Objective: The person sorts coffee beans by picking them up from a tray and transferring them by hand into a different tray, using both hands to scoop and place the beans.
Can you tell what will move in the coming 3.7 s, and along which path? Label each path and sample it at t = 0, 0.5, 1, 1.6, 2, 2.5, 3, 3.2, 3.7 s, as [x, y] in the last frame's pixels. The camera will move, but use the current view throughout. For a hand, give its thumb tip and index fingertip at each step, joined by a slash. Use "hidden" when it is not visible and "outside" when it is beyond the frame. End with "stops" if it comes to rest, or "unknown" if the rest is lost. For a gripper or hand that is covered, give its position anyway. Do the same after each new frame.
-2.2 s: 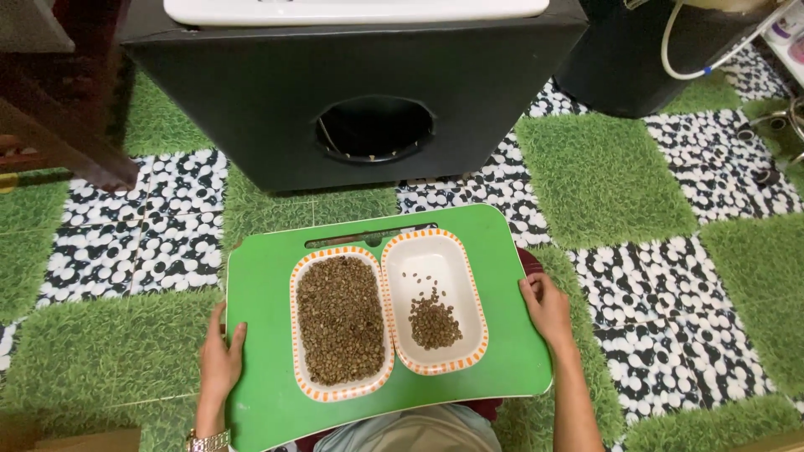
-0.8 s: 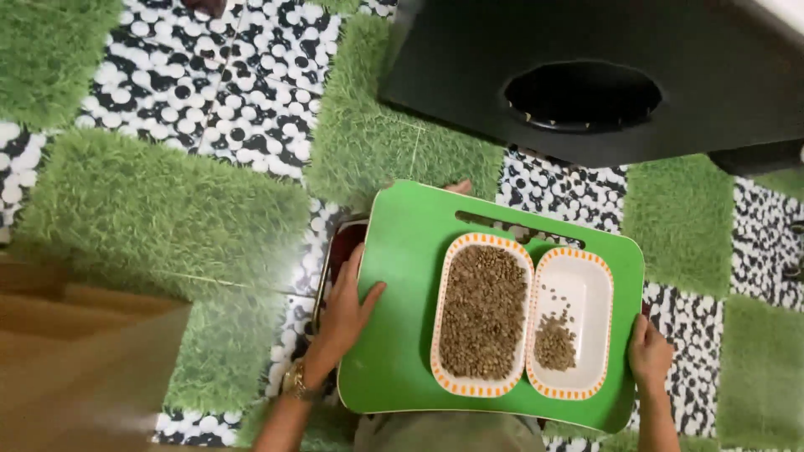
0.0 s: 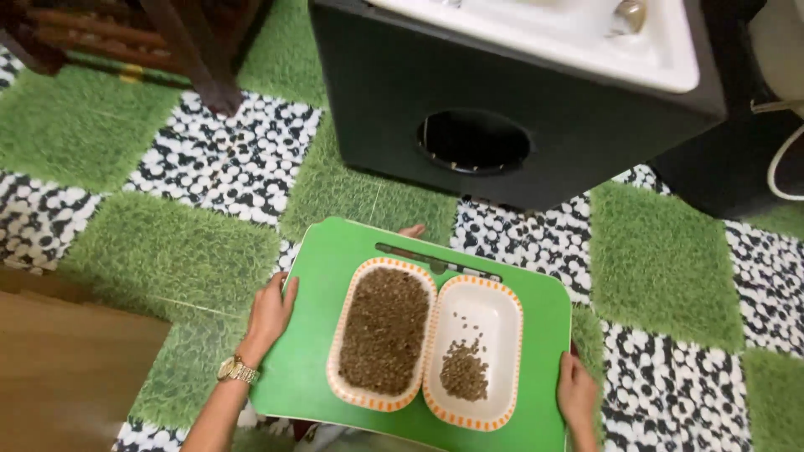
green lap table: [425, 342] [433, 341] [440, 334] [439, 335] [441, 348] stops
left hand: [294, 283]/[287, 276] [299, 292]/[291, 290] [300, 296]/[290, 294] [396, 309]/[397, 299] [397, 319]/[415, 303] [388, 323]/[413, 310] [401, 319]/[414, 312] [405, 320]/[413, 316] [454, 358]/[459, 351]
right hand: [567, 358]/[566, 359] [575, 343]/[569, 349] [578, 343]/[580, 349] [580, 350]/[586, 351] [576, 342]/[581, 340] [490, 351]/[492, 350] [483, 363]/[486, 363] [487, 362]/[489, 359] [465, 358]/[461, 352]

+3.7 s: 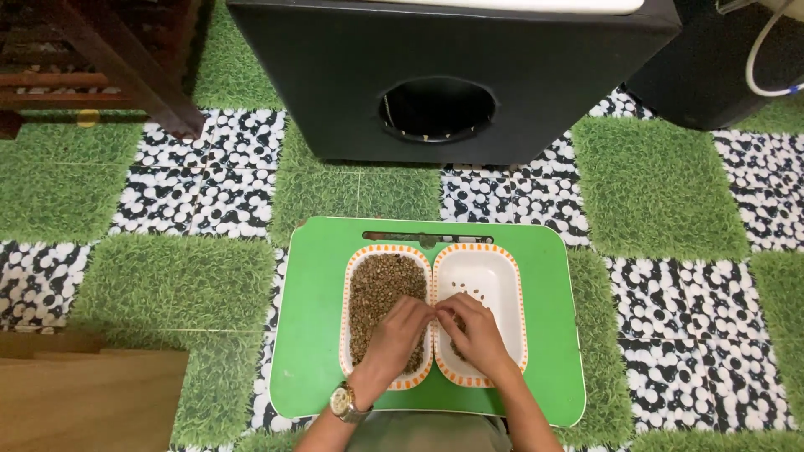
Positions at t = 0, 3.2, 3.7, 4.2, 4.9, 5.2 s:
left hand: [430, 319]/[433, 311] [496, 349]/[494, 339] [496, 349]/[493, 340] [480, 340]/[480, 330] [383, 302]/[381, 297] [385, 296]/[387, 291]
right hand: [440, 317]/[437, 313] outside unknown

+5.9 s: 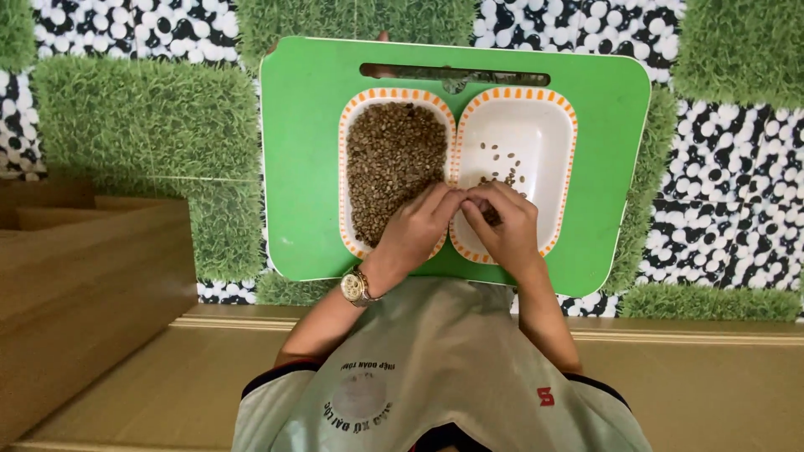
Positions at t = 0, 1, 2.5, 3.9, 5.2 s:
pinch of coffee beans: [464, 195] [502, 215] [449, 206] hidden hidden
left hand: [454, 197]/[464, 193] [419, 171]/[419, 146] [447, 213]/[454, 210] [406, 186]/[392, 171] [380, 194]/[380, 174]
right hand: [464, 197]/[465, 197] [499, 218]/[505, 218] [455, 213]/[456, 207] [507, 218]/[508, 212] [395, 188]/[391, 179]

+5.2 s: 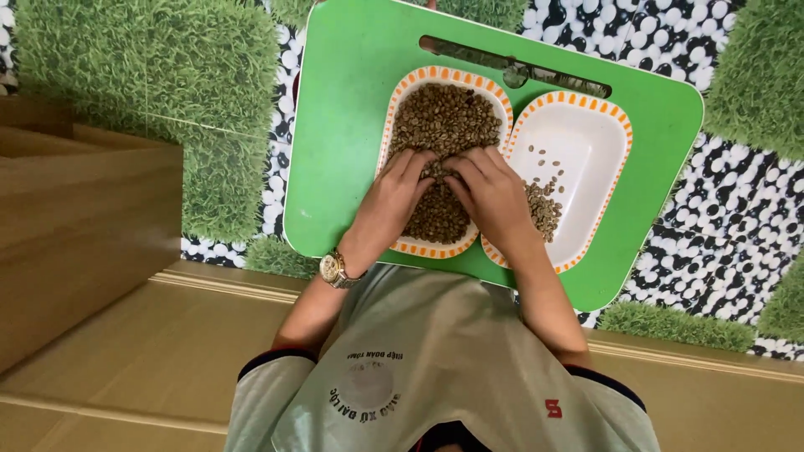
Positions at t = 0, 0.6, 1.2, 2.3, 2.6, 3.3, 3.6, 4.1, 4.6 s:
left hand: [432, 175]/[437, 154] [430, 176]/[438, 160] [474, 188]/[485, 183] [439, 163]/[428, 147] [436, 159]/[430, 152] [440, 158]/[433, 155] [447, 156]/[440, 152] [457, 172]/[457, 165] [474, 197]/[472, 189]
right hand: [448, 171]/[447, 162] [462, 171]/[455, 166] [538, 209]/[544, 208] [530, 231]/[532, 212] [526, 231]/[528, 212] [471, 160]/[464, 147] [475, 151]/[471, 149] [495, 179]/[485, 171] [548, 222]/[548, 214]

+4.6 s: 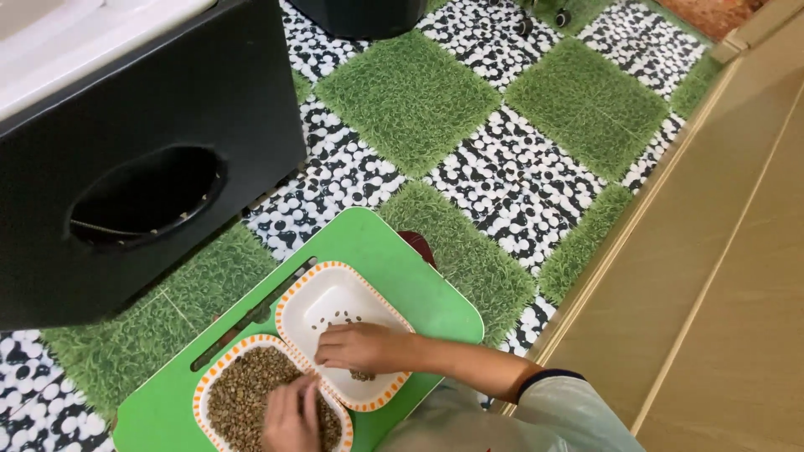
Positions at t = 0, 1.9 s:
right hand: [328, 364]/[325, 359] [309, 349]/[313, 339]

